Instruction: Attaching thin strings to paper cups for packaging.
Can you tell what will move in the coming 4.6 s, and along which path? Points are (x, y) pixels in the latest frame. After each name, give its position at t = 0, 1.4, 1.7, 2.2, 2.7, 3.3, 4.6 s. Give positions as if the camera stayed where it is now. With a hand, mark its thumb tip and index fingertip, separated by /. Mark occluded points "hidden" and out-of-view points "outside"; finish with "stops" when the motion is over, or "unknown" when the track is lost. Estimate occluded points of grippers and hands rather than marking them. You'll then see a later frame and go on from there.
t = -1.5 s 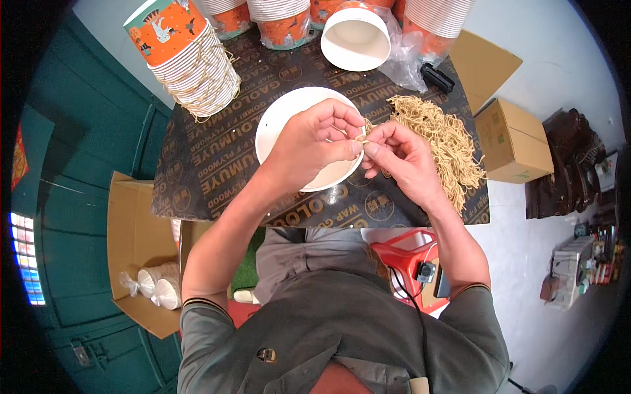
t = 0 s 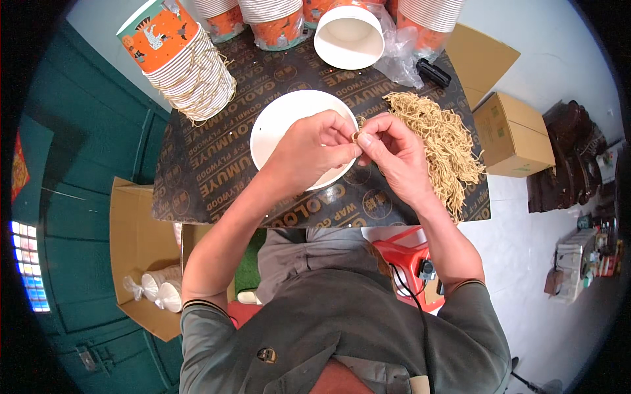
thin tan string: (357, 134) (358, 143) (352, 142) (348, 139) (349, 136) (350, 139) (353, 147)
left hand: (358, 152)/(353, 142) (355, 138)/(354, 150) (351, 142)/(348, 150) (341, 143)/(337, 134) (341, 139)/(344, 131) (340, 137)/(338, 137) (356, 136)/(351, 128)
right hand: (362, 137)/(361, 135) (361, 153)/(364, 147) (355, 150)/(359, 139) (352, 146)/(348, 147) (356, 139)/(347, 137) (361, 138)/(356, 144) (358, 157)/(360, 153)

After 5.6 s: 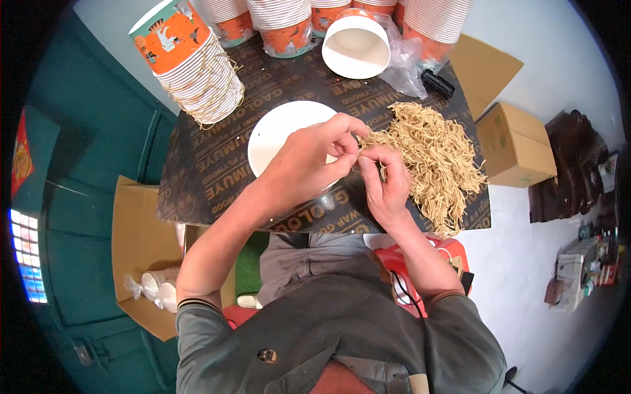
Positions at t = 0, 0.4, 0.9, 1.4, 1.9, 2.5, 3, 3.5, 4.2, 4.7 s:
paper cup with white interior: (300, 148) (297, 144) (297, 147) (299, 151) (291, 159) (291, 159) (294, 156) (299, 134) (255, 147) (249, 151)
thin tan string: (359, 154) (362, 152) (359, 141) (357, 139) (356, 153) (347, 162) (355, 164) (355, 158) (287, 95) (267, 64)
left hand: (350, 159)/(360, 133) (353, 156)/(364, 125) (348, 153)/(360, 122) (346, 151)/(358, 121) (344, 158)/(352, 131) (337, 165)/(338, 161) (328, 160)/(328, 155) (332, 175)/(323, 172) (250, 195)/(253, 187) (242, 147)/(234, 102)
right hand: (358, 159)/(365, 153) (361, 161)/(365, 158) (364, 149)/(367, 144) (362, 152)/(363, 143) (361, 156)/(364, 151) (355, 154)/(347, 159) (363, 159)/(358, 165) (363, 149)/(361, 158) outside (281, 24)/(272, 18)

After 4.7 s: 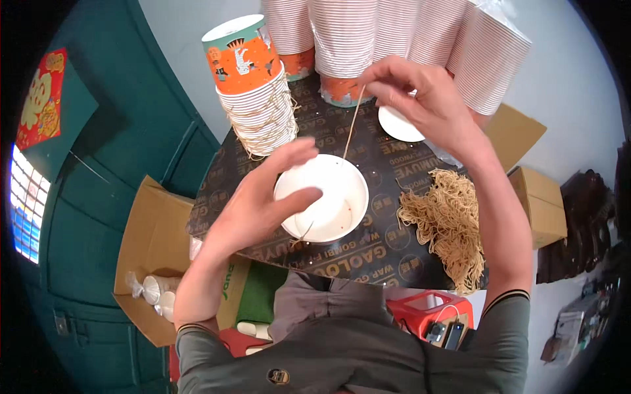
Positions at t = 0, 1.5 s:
paper cup with white interior: (321, 199) (317, 169)
thin tan string: (353, 122) (367, 158)
left hand: (316, 194)/(312, 147) (353, 179)/(346, 164)
right hand: (374, 88)/(365, 78) (370, 149)/(366, 145)

